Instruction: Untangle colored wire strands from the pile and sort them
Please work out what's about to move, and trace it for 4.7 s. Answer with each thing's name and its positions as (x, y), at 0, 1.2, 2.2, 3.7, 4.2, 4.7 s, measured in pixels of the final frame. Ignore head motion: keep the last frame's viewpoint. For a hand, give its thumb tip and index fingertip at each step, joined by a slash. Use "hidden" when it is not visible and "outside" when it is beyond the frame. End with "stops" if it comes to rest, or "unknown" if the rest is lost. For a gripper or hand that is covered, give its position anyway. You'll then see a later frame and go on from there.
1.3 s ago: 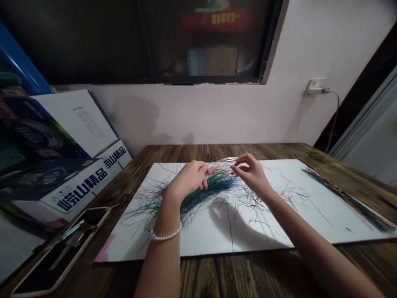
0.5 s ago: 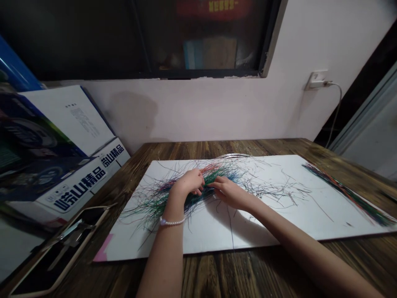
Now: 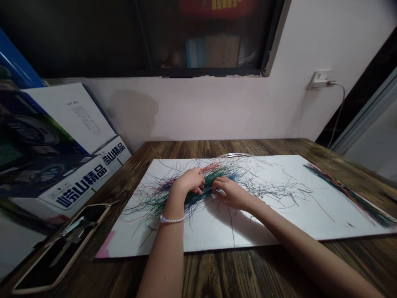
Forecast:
single thin dark wire strand: hidden hidden hidden hidden (247, 144) (273, 135)
right hand: (219, 193)/(214, 195) (216, 192)/(210, 189) (217, 194)/(212, 193) (230, 162)/(231, 165) (244, 150)/(246, 152) (262, 141)/(263, 143)

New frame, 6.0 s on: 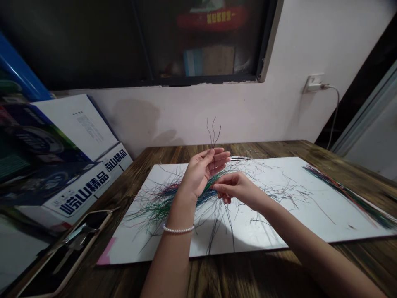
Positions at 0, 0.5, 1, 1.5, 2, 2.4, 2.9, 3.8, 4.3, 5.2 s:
bunch of thin dark purple wire strands: (214, 152) (231, 162) (236, 162) (237, 160) (240, 165) (236, 162) (236, 163) (183, 142) (171, 139) (174, 140)
left hand: (215, 150)/(223, 152) (232, 162)/(237, 172) (238, 164)/(239, 178) (238, 161)/(239, 167) (240, 169)/(241, 175) (234, 165)/(236, 174) (233, 166)/(240, 172) (183, 145)/(184, 151) (171, 144)/(173, 149) (175, 143)/(177, 150)
right hand: (213, 187)/(216, 194) (240, 158)/(237, 152) (247, 155)/(242, 155) (247, 155)/(244, 155) (249, 157)/(247, 159) (250, 154)/(241, 153) (252, 152)/(245, 156) (214, 191)/(207, 189) (213, 201)/(206, 199) (214, 201)/(209, 203)

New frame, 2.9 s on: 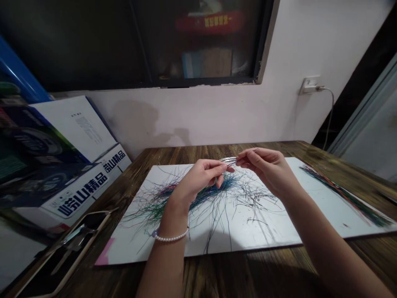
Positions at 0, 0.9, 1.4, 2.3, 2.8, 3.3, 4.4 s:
bunch of thin dark purple wire strands: (232, 164) (180, 144) (168, 141) (171, 141) (171, 141) (171, 142) (228, 155)
left hand: (229, 167)/(236, 173) (181, 147)/(182, 152) (168, 145)/(171, 151) (173, 145)/(174, 151) (171, 145)/(173, 151) (171, 145)/(173, 152) (231, 154)/(230, 158)
right hand: (247, 153)/(240, 157) (211, 191)/(205, 190) (211, 201)/(204, 199) (211, 202)/(207, 203) (207, 200)/(205, 204) (207, 196)/(204, 200) (224, 168)/(222, 171)

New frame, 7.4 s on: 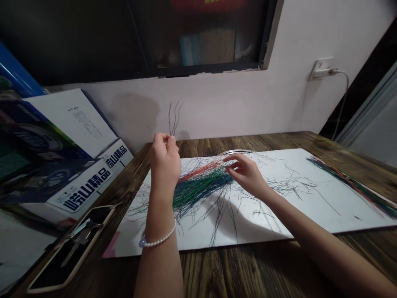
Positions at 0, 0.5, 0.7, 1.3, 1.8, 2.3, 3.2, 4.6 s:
bunch of thin dark purple wire strands: (172, 133) (174, 133) (173, 133) (172, 133) (172, 134) (172, 133) (173, 133) (164, 116)
left hand: (173, 138)/(175, 142) (173, 138)/(174, 142) (174, 138)/(175, 142) (172, 139)/(180, 145) (172, 139)/(180, 145) (171, 139)/(179, 146) (173, 138)/(181, 145) (166, 122)/(176, 137)
right hand: (228, 170)/(224, 165) (222, 206)/(218, 211) (222, 205)/(219, 211) (216, 201)/(217, 209) (215, 197)/(210, 200) (215, 197)/(207, 198) (209, 194)/(210, 197) (242, 145)/(239, 154)

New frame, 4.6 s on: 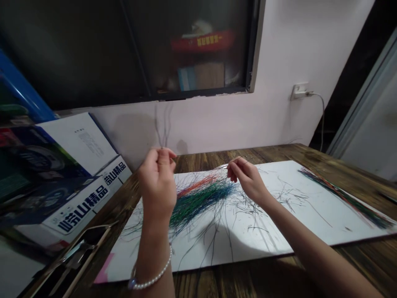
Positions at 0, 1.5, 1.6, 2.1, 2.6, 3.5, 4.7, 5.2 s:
bunch of thin dark purple wire strands: (163, 145) (221, 155) (226, 157) (246, 167) (247, 166) (249, 168) (243, 172) (241, 171)
left hand: (164, 149)/(172, 160) (225, 159)/(230, 167) (228, 162)/(234, 171) (239, 174)/(245, 186) (240, 173)/(247, 186) (244, 174)/(249, 186) (237, 177)/(246, 187) (232, 180)/(243, 187)
right hand: (231, 164)/(230, 171) (223, 190)/(221, 195) (235, 176)/(228, 174) (248, 162)/(248, 159) (253, 163)/(259, 134) (270, 163)/(262, 138) (264, 165)/(256, 168) (257, 169)/(256, 165)

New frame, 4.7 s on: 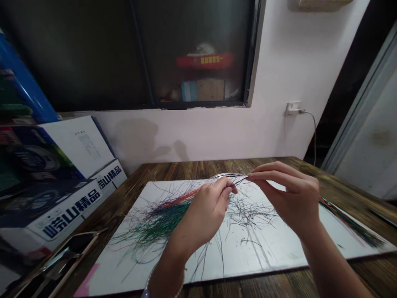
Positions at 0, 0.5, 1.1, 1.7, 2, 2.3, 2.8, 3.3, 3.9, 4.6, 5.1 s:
bunch of thin dark purple wire strands: (236, 183) (235, 182) (235, 187) (231, 181) (232, 183) (233, 185) (225, 182) (226, 188) (234, 188) (240, 194) (243, 189)
left hand: (231, 188)/(239, 198) (226, 191)/(237, 198) (230, 192)/(240, 204) (231, 185)/(238, 196) (231, 188)/(240, 192) (231, 190)/(239, 198) (221, 189)/(230, 196) (220, 195)/(230, 203) (231, 196)/(238, 206) (240, 194)/(243, 220) (243, 193)/(243, 209)
right hand: (256, 177)/(248, 181) (249, 181)/(248, 177) (242, 185)/(244, 178) (246, 183)/(242, 159) (254, 177)/(250, 174) (270, 169)/(267, 170) (283, 164)/(277, 167) (278, 170)/(279, 170) (256, 198)/(254, 165) (253, 196)/(255, 194) (253, 185)/(248, 182)

